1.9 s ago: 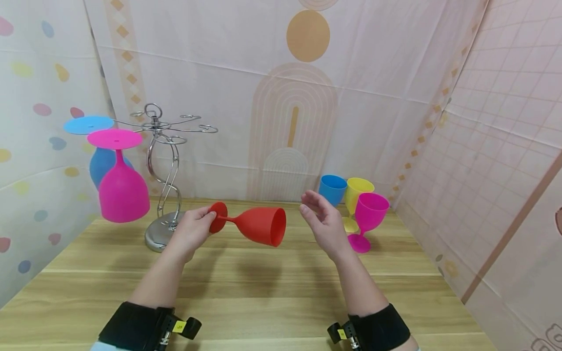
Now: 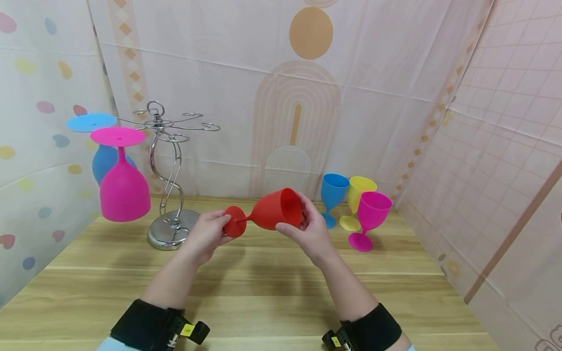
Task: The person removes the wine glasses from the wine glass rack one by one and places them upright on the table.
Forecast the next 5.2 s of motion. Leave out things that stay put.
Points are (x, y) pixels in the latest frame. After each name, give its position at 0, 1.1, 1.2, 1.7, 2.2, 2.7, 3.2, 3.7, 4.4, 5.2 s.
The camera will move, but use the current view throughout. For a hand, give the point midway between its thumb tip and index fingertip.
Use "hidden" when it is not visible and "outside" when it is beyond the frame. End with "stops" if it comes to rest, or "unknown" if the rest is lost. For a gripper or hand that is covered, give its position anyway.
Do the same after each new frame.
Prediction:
red plastic wine glass: (272, 212) (288, 204) (292, 203) (309, 199) (322, 198) (330, 202) (333, 208) (335, 210) (338, 213) (340, 211)
right hand: (274, 206) (287, 198) (290, 197) (303, 192) (313, 190) (319, 193) (321, 199) (323, 202) (329, 207) (333, 210)

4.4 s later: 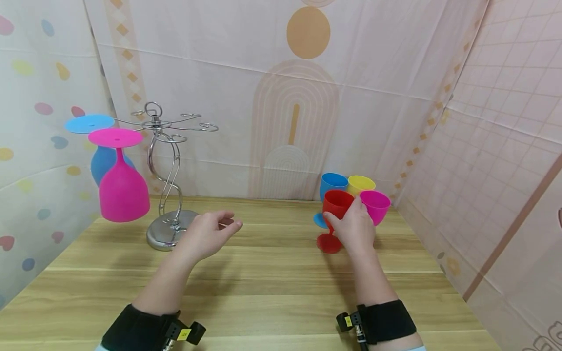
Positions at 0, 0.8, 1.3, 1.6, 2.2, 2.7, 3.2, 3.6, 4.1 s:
left hand: (227, 218) (226, 218) (227, 218) (227, 216) (228, 210) (220, 205) (210, 196) (199, 185) unknown
right hand: (327, 206) (332, 209) (332, 209) (330, 205) (318, 205) (304, 208) (292, 216) (285, 220) unknown

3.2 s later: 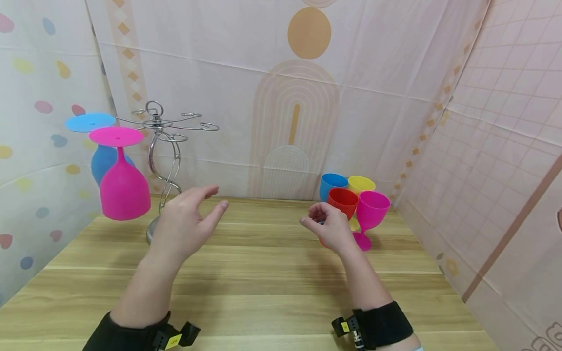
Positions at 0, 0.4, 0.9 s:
left hand: (210, 196) (200, 184) unknown

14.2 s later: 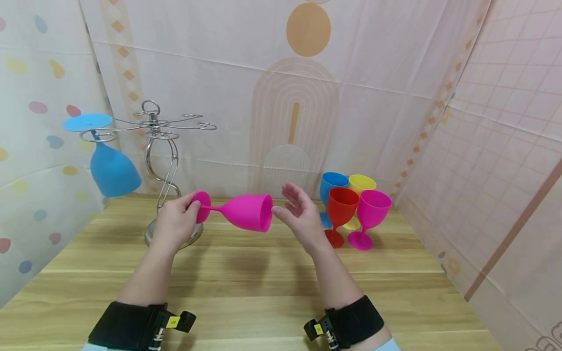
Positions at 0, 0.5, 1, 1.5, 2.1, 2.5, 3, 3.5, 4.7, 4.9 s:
pink plastic wine glass: (241, 212) (245, 207) (248, 204) (253, 204) (256, 204) (261, 200) (272, 191) (281, 183) (291, 189) (292, 191)
left hand: (187, 195) (190, 198) (194, 202) (200, 206) (203, 206) (204, 204) (202, 204) (204, 209) (204, 216) (205, 216)
right hand: (267, 194) (262, 197) (253, 201) (254, 200) (257, 199) (260, 197) (267, 186) (272, 179) (279, 184) (280, 186)

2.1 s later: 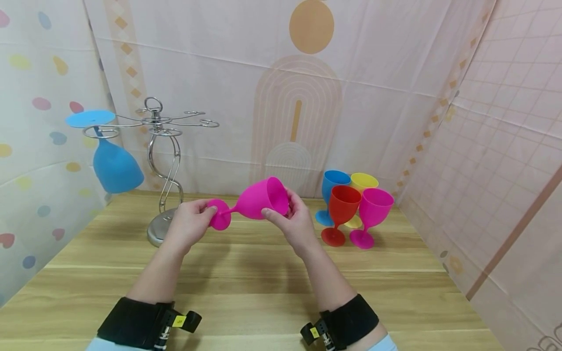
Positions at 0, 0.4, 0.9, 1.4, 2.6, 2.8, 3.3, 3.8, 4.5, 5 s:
pink plastic wine glass: (258, 202) (262, 198) (274, 188) (284, 181) (293, 187) (294, 189) (299, 193) (299, 194) (303, 194) (306, 193)
right hand: (259, 197) (263, 195) (270, 184) (274, 177) (281, 182) (282, 184) (285, 188) (286, 190) (291, 184) (294, 184)

